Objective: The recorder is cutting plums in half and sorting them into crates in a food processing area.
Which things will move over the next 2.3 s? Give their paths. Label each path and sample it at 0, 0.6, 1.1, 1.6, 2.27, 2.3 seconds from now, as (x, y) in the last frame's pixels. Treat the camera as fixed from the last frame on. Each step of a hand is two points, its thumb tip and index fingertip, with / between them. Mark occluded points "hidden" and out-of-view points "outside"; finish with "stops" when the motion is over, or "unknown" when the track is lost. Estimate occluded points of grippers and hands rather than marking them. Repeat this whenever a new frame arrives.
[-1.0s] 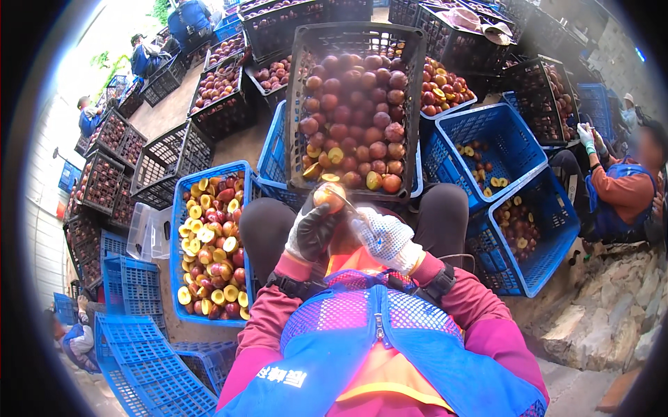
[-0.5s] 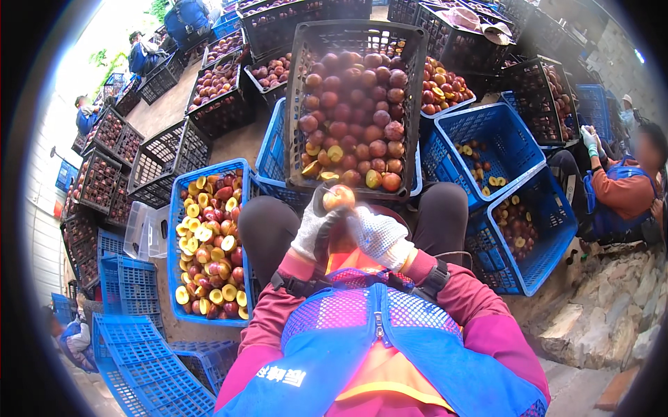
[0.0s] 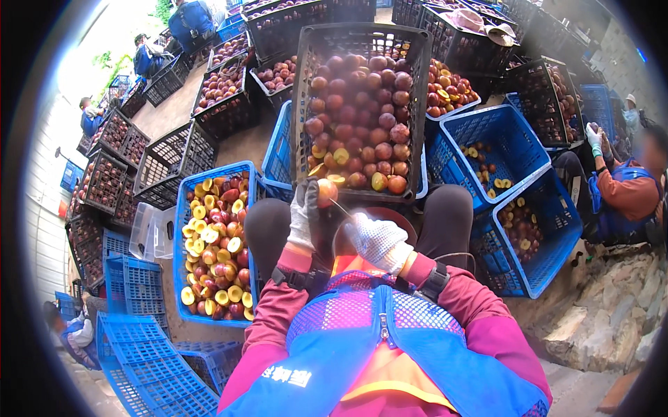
small paring knife: (344, 212) (345, 212) (343, 215) (345, 216) (351, 207) (356, 196)
left hand: (323, 192)/(320, 185) (327, 197)/(328, 190) (321, 194)/(328, 196) (318, 193)/(331, 198) (294, 183)/(321, 197) (298, 182)/(324, 195)
right hand: (352, 233)/(355, 219) (348, 229)/(355, 225) (350, 231)/(355, 229) (354, 231)/(358, 225) (361, 230)/(360, 214) (361, 222)/(361, 207)

